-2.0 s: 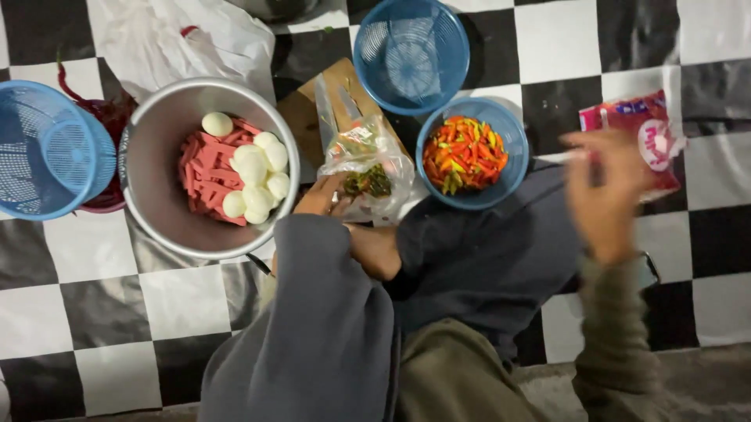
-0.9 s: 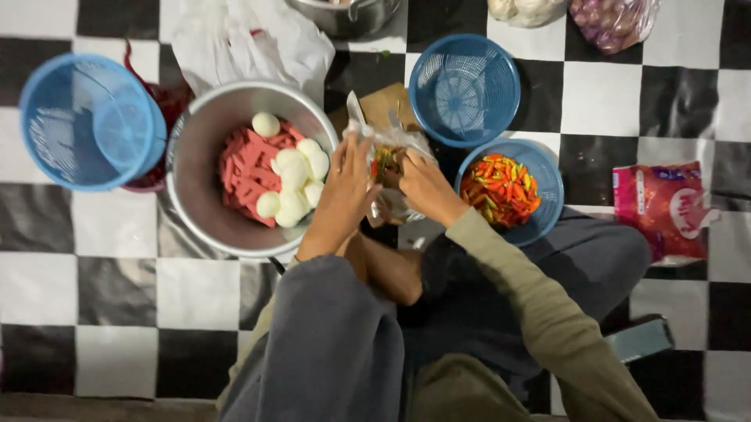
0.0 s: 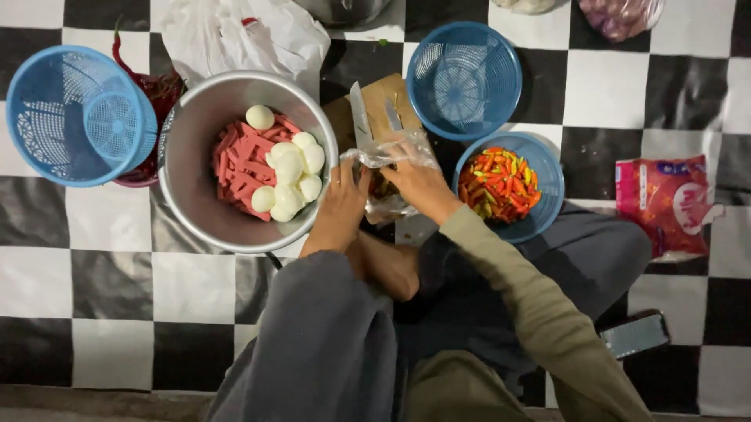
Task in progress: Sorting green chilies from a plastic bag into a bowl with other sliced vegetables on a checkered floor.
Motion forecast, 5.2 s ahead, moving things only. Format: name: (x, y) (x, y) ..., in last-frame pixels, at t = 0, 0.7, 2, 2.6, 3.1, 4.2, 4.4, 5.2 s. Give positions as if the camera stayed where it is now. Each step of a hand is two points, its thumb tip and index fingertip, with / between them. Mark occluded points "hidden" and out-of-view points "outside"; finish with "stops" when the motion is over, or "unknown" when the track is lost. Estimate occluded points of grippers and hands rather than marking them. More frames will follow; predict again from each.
clear plastic bag of chilies and stems: (388, 176) (400, 183) (392, 174) (397, 171) (394, 171) (416, 197) (418, 197) (410, 187)
small red chili: hidden hidden hidden hidden (420, 202) (559, 222) (557, 219) hidden
left hand: (356, 192)/(364, 169) (409, 209)/(405, 208) (360, 186)/(365, 167) (377, 191)/(382, 175) (407, 198)/(399, 195) (374, 191)/(377, 204) (371, 193)/(379, 206) (402, 223)/(404, 205)
right hand: (387, 170)/(382, 170) (420, 213)/(425, 203) (377, 164)/(365, 150) (398, 188)/(388, 175) (413, 203)/(424, 200) (550, 226)/(559, 217) (549, 226)/(557, 217) (419, 205)/(405, 200)

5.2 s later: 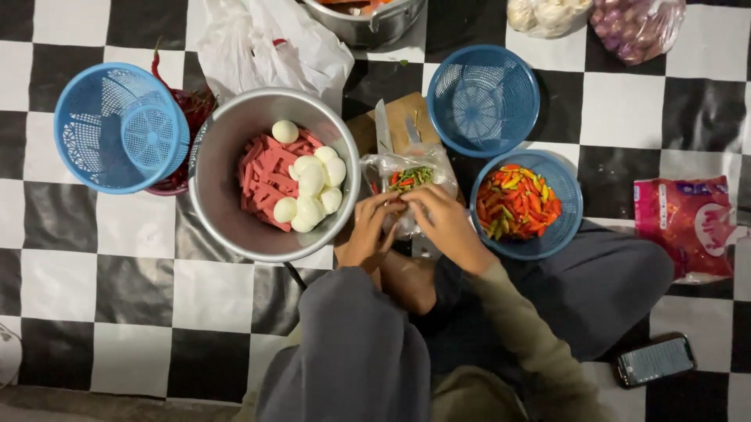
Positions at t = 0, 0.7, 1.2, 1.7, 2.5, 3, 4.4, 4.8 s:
small red chili: hidden hidden (375, 198) (432, 226) (485, 224) (539, 205) hidden hidden
left hand: (402, 222)/(405, 204) (395, 230)/(365, 205) (378, 199)/(368, 197) (408, 243)/(396, 202) (409, 218)/(413, 213) (399, 171)/(393, 182) (427, 213)/(413, 208) (420, 217)/(431, 226)
right hand: (418, 202)/(405, 197) (402, 220)/(393, 211) (372, 207)/(377, 196) (415, 230)/(422, 221) (486, 219)/(481, 218) (533, 213)/(535, 198) (433, 209)/(433, 200) (458, 209)/(447, 203)

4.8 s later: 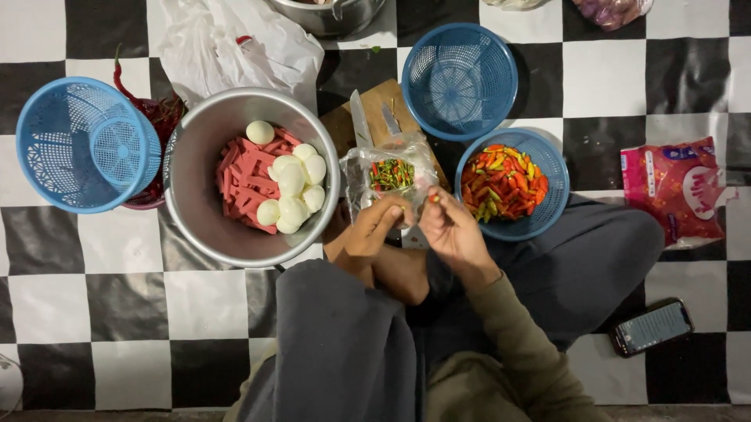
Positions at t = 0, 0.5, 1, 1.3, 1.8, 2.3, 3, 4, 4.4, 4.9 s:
small red-orange chili: (434, 198) (505, 173) hidden hidden hidden hidden hidden hidden hidden hidden
plump orange chili: hidden hidden hidden hidden (391, 179) (406, 186) (415, 227) hidden hidden hidden
left hand: (402, 209)/(415, 217) (373, 183)/(360, 165) (379, 216)/(349, 183) (387, 229)/(355, 185) (380, 204)/(347, 170) (382, 219)/(374, 190) (405, 226)/(401, 235) (380, 219)/(378, 199) (381, 204)/(374, 189) (373, 199)/(356, 167)
right hand: (441, 197)/(429, 192) (493, 184)/(501, 163) (365, 159)/(364, 149) (373, 170)/(379, 166) (396, 182)/(384, 167) (388, 195)/(403, 182) (422, 216)/(416, 221) (373, 140)/(372, 138) (385, 148)/(386, 147) (406, 161)/(410, 151)

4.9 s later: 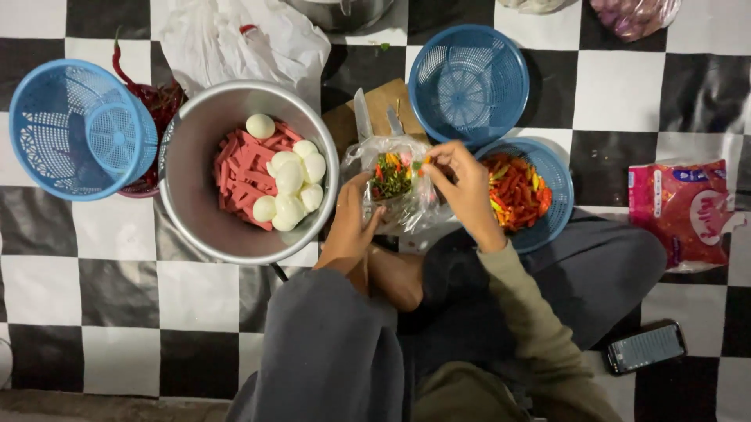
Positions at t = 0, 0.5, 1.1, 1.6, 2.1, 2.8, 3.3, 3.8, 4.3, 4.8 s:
small orange chili: (426, 161) (404, 194) (412, 222) (501, 202) hidden hidden hidden hidden hidden hidden
small red chili: hidden hidden hidden hidden hidden (430, 193) (455, 230) (453, 225) hidden hidden
left hand: (383, 204)/(368, 170) (393, 206)/(395, 184) (398, 225)/(398, 230) (385, 209)/(385, 207) (389, 175)/(373, 174) (421, 195)/(427, 202) (449, 234)/(448, 239) (443, 227)/(444, 235) (377, 192)/(379, 180) (398, 182)/(395, 171)
right hand: (420, 169)/(425, 158) (408, 192)/(409, 184) (422, 215)/(417, 214) (492, 201)/(493, 191) (483, 213)/(485, 197) (430, 200)/(430, 183) (466, 215)/(462, 224) (466, 218)/(463, 219) (543, 211)/(545, 205) (541, 212)/(546, 198)

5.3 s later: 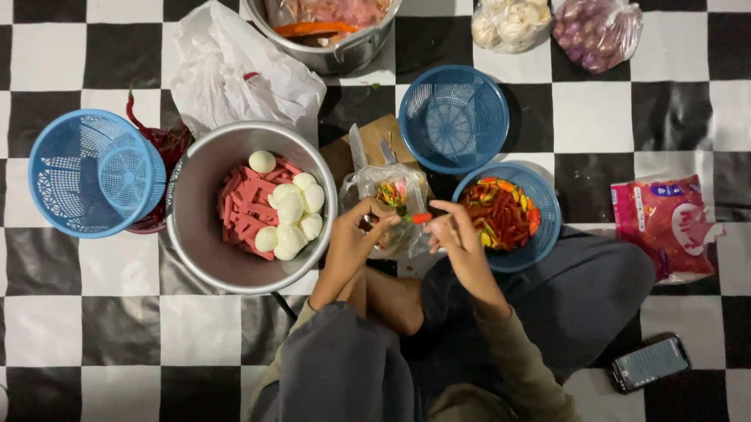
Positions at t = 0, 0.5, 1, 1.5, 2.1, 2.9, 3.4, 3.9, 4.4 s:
plump red chili: (421, 218) (431, 243) (453, 246) hidden hidden hidden hidden hidden hidden
left hand: (399, 223)/(389, 223) (418, 260)/(416, 254) (427, 267)/(433, 273) (384, 219)/(375, 203) (373, 189)/(376, 193) (425, 269)/(419, 267) (420, 235)/(422, 233) (370, 211)/(369, 212) (401, 212)/(395, 205)
right hand: (438, 224)/(436, 205) (431, 244)/(426, 240) (464, 236)/(453, 235) (545, 236)/(545, 220) (507, 233)/(500, 220) (429, 265)/(434, 261) (480, 236)/(478, 238) (532, 216)/(543, 199) (441, 227)/(446, 213)

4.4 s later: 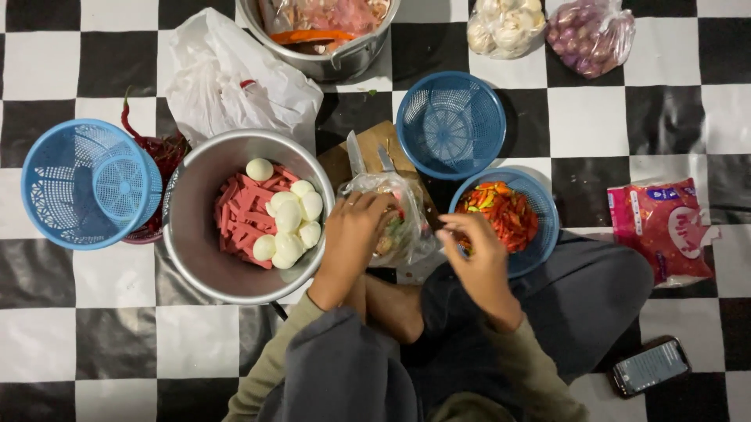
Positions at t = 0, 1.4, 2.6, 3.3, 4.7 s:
left hand: (399, 215)/(394, 208) (395, 226)/(399, 223) (381, 241)/(378, 238) (385, 227)/(374, 226) (396, 226)/(392, 206)
right hand: (440, 230)/(444, 216) (486, 236)/(482, 229) (400, 261)/(398, 253) (406, 252)/(397, 247) (487, 227)/(485, 211)

